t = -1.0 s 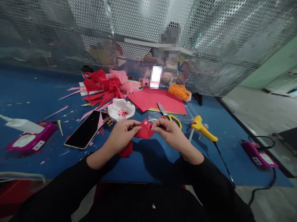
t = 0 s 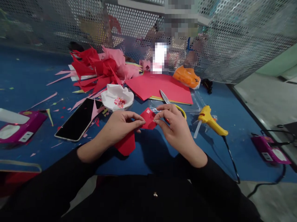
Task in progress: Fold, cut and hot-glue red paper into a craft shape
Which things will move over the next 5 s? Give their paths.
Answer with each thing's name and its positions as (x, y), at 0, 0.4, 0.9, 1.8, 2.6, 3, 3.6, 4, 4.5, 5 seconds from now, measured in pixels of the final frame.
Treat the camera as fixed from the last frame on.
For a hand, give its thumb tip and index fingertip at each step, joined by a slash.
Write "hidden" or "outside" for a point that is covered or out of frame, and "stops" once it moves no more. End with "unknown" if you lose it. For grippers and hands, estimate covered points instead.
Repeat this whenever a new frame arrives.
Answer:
red paper cutout: (148, 120) (148, 120) (148, 122) (150, 123) (150, 121) (151, 123) (147, 126) stops
tiny pink paper square: (154, 120) (148, 124) (147, 125) (152, 120) (149, 124) (155, 120) (150, 125) stops
left hand: (145, 123)/(145, 124) (146, 125)/(147, 126) (144, 126)/(147, 128) (147, 125)/(147, 127) (148, 125)/(148, 127) (147, 125)/(145, 128) (149, 126)/(147, 130) (149, 125)/(147, 130) (149, 125)/(145, 131) (149, 124)/(145, 131)
right hand: (157, 118)/(155, 121) (152, 121)/(149, 125) (152, 122)/(147, 127) (156, 119)/(152, 120) (155, 122)/(153, 124) (158, 119)/(158, 121) (153, 123)/(153, 126) (152, 124)/(153, 126) (152, 125)/(152, 127) (155, 123)/(155, 118)

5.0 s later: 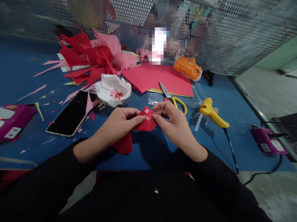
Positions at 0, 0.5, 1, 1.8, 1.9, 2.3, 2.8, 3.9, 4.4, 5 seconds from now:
red paper cutout: (146, 120) (143, 125) (143, 125) (143, 124) (143, 124) (146, 119) (146, 115) (141, 108) stops
yellow hot glue gun: (212, 113) (212, 113) (212, 113) (212, 113) (212, 113) (212, 113) (212, 113) (175, 135) (170, 139) (171, 139)
tiny pink paper square: (148, 118) hidden hidden (146, 121) (146, 120) (148, 117) (146, 113) (142, 106) stops
left hand: (148, 117)/(143, 125) (149, 120)/(142, 126) (150, 120)/(142, 126) (150, 115)/(142, 124) (150, 120)/(143, 125) (149, 121)/(145, 124) (147, 119)/(141, 122) (142, 113)/(140, 115) stops
right hand: (154, 115)/(154, 111) (150, 118)/(150, 115) (151, 118)/(149, 115) (152, 117)/(150, 114) (152, 118)/(150, 114) (155, 113)/(153, 110) (213, 112)/(213, 104) (164, 138)/(163, 136) (160, 137)/(162, 139) (161, 136)/(164, 140)

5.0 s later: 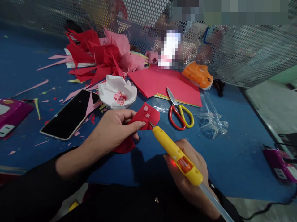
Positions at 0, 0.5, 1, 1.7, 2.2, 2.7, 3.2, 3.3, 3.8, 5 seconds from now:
red paper cutout: (146, 117) (146, 117) (146, 118) (146, 117) (146, 117) (147, 118) (147, 119) (149, 121) (148, 122) (152, 131)
yellow hot glue gun: (178, 156) (179, 156) (179, 155) (179, 155) (178, 154) (184, 150) (200, 133) (217, 122) (217, 119) hidden
tiny pink paper square: (148, 115) (148, 115) (147, 116) (147, 116) (147, 115) (148, 116) (148, 117) (150, 118) (149, 120) (152, 129)
left hand: (147, 123)/(144, 126) (146, 124)/(143, 127) (146, 123)/(143, 128) (146, 123)/(143, 128) (147, 122)/(144, 126) (147, 124)/(143, 128) (148, 121)/(142, 125) (149, 122)/(143, 125) (147, 123)/(145, 126) (143, 133)/(148, 136)
right hand: (167, 153)/(170, 158) (168, 151)/(172, 159) (167, 150)/(174, 159) (167, 152)/(175, 160) (166, 152)/(173, 158) (171, 150)/(173, 148) (201, 144)/(200, 133) (217, 135)/(216, 123) (222, 125)/(218, 118) (121, 89)/(122, 94)

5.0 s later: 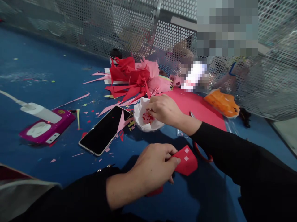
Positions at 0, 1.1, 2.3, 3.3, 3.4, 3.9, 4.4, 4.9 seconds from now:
red paper cutout: (186, 161) (184, 159) (188, 167) (189, 167) (189, 167) (188, 166) (182, 151) (189, 151)
tiny pink paper square: (187, 158) (185, 156) (189, 165) (190, 165) (190, 165) (189, 164) (184, 149) (190, 148)
tiny pink paper square: hidden hidden hidden hidden hidden hidden (176, 114) (203, 158)
left hand: (176, 161)/(180, 165) (176, 159)/(180, 162) (179, 165)/(183, 171) (179, 165)/(183, 171) (180, 165)/(183, 172) (179, 165)/(184, 170) (178, 152)/(177, 157) (187, 153)/(183, 154)
right hand: (152, 109)/(150, 113) (153, 110)/(151, 110) (153, 115)/(152, 118) (153, 118)/(152, 121) (153, 118)/(152, 121) (155, 115)/(153, 117) (177, 114)/(176, 118) (206, 159)/(201, 159)

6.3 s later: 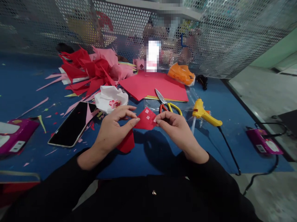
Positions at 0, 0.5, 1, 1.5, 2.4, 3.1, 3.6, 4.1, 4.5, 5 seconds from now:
red paper cutout: (146, 120) (148, 121) (141, 115) (142, 116) (142, 116) (143, 117) (142, 122) stops
tiny pink paper square: (148, 118) (149, 119) (142, 114) (142, 114) (141, 115) (143, 116) (145, 120) (142, 120) stops
tiny pink paper square: (155, 120) (155, 119) (147, 124) (145, 127) (145, 126) (149, 124) (148, 123) (146, 125) stops
left hand: (138, 118)/(137, 120) (144, 127)/(143, 128) (144, 125)/(144, 126) (144, 127)/(143, 127) (146, 127)/(144, 128) (146, 127)/(143, 131) (146, 128)/(137, 121) (146, 127)/(144, 129) (146, 126)/(143, 131) (146, 126)/(145, 128)
right hand: (156, 120)/(155, 122) (156, 118)/(155, 121) (152, 123)/(150, 125) (149, 126)/(146, 127) (149, 125)/(148, 126) (152, 123)/(151, 125) (151, 123)/(151, 125) (150, 125)/(149, 127) (150, 125)/(149, 127) (148, 125)/(152, 117)

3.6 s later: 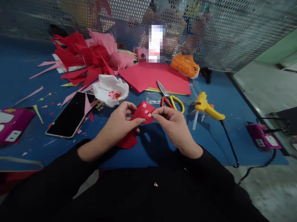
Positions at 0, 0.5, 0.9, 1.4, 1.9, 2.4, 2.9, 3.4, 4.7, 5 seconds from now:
red paper cutout: (143, 113) (142, 114) (142, 113) (141, 113) (141, 115) (148, 112) (148, 113) (146, 112) (154, 106) (164, 100)
tiny pink paper square: (146, 112) (143, 111) (143, 112) (143, 112) (143, 113) (149, 110) (150, 112) (148, 110) (158, 105) (171, 98)
left hand: (148, 120)/(138, 113) (147, 119)/(145, 121) (148, 118)/(144, 123) (148, 118)/(146, 120) (148, 120)/(146, 122) (145, 117)/(141, 123) (145, 119)/(141, 126) (145, 117)/(139, 124) (136, 105)/(136, 107) (119, 94)/(114, 94)
right hand: (153, 115)/(152, 117) (151, 117)/(151, 118) (151, 117)/(151, 119) (149, 117)/(154, 109) (150, 114)/(152, 110) (151, 112)/(155, 107) (147, 117)/(152, 109) (150, 113)/(153, 106) (157, 109)/(162, 103) (170, 101)/(176, 96)

